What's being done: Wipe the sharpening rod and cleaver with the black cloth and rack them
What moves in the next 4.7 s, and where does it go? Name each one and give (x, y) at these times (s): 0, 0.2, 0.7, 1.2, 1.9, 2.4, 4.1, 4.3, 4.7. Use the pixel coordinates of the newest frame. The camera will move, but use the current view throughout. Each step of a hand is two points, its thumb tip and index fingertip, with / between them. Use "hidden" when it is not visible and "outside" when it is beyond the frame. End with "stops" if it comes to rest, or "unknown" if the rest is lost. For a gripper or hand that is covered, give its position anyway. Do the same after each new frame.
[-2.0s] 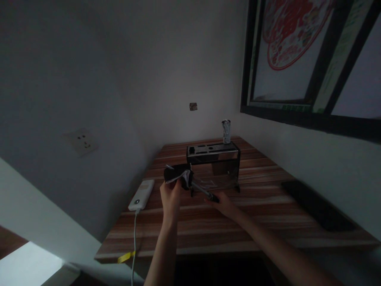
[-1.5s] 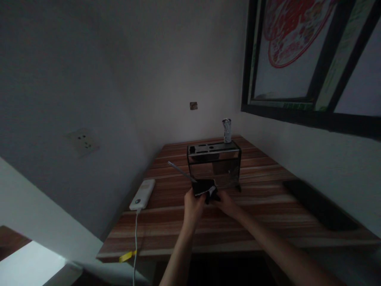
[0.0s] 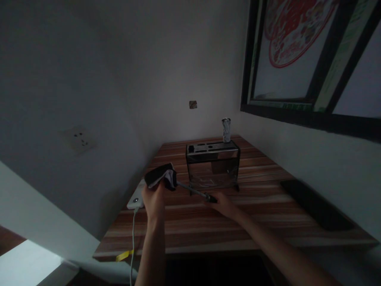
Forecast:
steel sharpening rod with black handle: (194, 191) (194, 191) (197, 189) (197, 178) (192, 181) (198, 188) hidden (190, 182) (187, 182)
black cloth: (161, 176) (159, 176) (176, 177) (209, 188) (204, 189) (182, 180) (204, 190) (203, 190) (194, 187)
left hand: (163, 179)/(162, 175) (161, 178)/(160, 172) (178, 180)/(177, 176) (208, 190)/(207, 186) (204, 192)/(204, 189) (184, 181)/(183, 178) (204, 192)/(204, 187) (203, 193)/(204, 188) (195, 189)/(194, 184)

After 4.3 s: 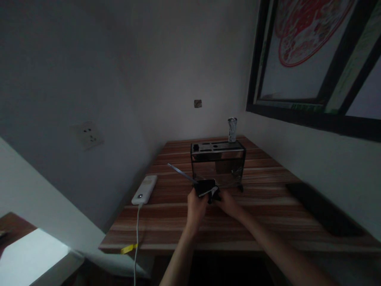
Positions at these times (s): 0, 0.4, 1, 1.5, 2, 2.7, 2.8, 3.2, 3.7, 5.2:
steel sharpening rod with black handle: (193, 181) (191, 181) (198, 186) (201, 184) (197, 178) (192, 182) (192, 181) (190, 182) (197, 188) (191, 184)
black cloth: (207, 189) (198, 185) (168, 167) (173, 164) (201, 181) (205, 190) (205, 189) (196, 185) (166, 172) (205, 192)
left hand: (207, 192)/(207, 187) (199, 187)/(198, 183) (171, 169)/(169, 164) (176, 167)/(177, 164) (202, 184)/(202, 182) (206, 193)/(207, 188) (206, 193)/(206, 188) (198, 188)/(197, 184) (170, 175)/(168, 169) (205, 196)/(205, 193)

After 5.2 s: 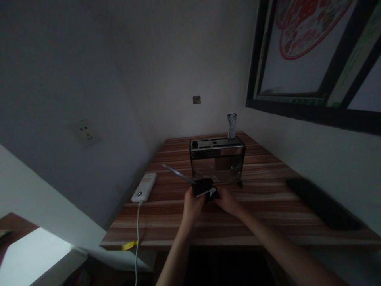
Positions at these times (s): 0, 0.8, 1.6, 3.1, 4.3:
black cloth: (204, 188) (195, 184) (163, 168) (203, 187) (165, 169)
left hand: (205, 192)/(205, 189) (197, 188)/(197, 183) (167, 170)/(167, 165) (204, 191)/(203, 185) (171, 172)/(170, 167)

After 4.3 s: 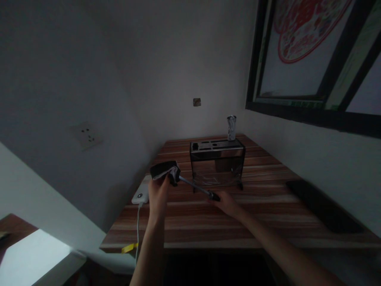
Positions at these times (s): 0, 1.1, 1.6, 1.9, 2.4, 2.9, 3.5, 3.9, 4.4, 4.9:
steel sharpening rod with black handle: (196, 186) (191, 182) (193, 185) (195, 189) (195, 187) (194, 177) (194, 180) (191, 181) (198, 188) (194, 187)
black cloth: (166, 171) (205, 189) (190, 183) (169, 175) (163, 171) (204, 186) (207, 188) (200, 186) (174, 174) (157, 169)
left hand: (171, 174)/(171, 169) (205, 194)/(205, 187) (193, 186)/(191, 180) (172, 177)/(170, 173) (168, 174)/(167, 170) (204, 189)/(203, 186) (207, 193)/(207, 186) (201, 189)/(200, 183) (176, 177)/(174, 173) (161, 171)/(158, 165)

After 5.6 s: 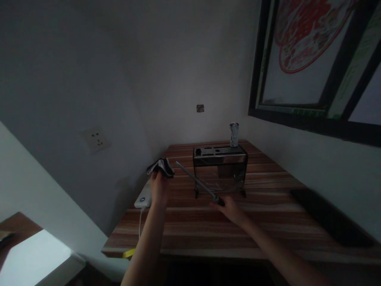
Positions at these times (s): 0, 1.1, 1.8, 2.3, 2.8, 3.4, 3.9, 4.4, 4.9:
steel sharpening rod with black handle: (202, 185) (240, 133) (235, 96) (232, 104) (230, 106) (220, 118) (217, 133) (217, 150) (217, 152)
black cloth: (161, 168) (181, 179) stops
left hand: (163, 168)/(162, 167) (174, 174)/(180, 174) (178, 179)/(179, 176) (179, 179)/(180, 175) stops
right hand: (211, 203)/(216, 207) (260, 145)/(262, 139) (242, 70)/(243, 77) (237, 79)/(237, 84) (234, 81)/(236, 85) (219, 90)/(218, 91) (215, 116)/(217, 117) (216, 138)/(218, 139) (216, 143)/(218, 144)

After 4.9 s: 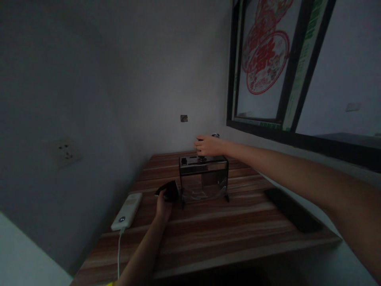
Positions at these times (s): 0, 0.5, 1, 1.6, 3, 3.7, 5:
black cloth: (169, 191) (170, 191) (169, 191) (161, 188) (203, 213) (202, 212) (202, 216)
cleaver with patterned silver handle: (213, 176) (213, 176) (213, 176) (213, 176) (213, 176) (213, 176) (224, 98)
left hand: (166, 191)/(168, 187) (167, 191)/(168, 187) (167, 190)/(168, 186) (159, 189)/(159, 185) (227, 159)/(236, 148) (231, 142)/(230, 141) (213, 84)/(209, 81)
right hand: (200, 153)/(202, 153) (200, 154)/(201, 155) (199, 153)/(200, 155) (202, 159)/(198, 159) (209, 207)/(205, 197) (207, 210)/(203, 198) (206, 210)/(201, 202)

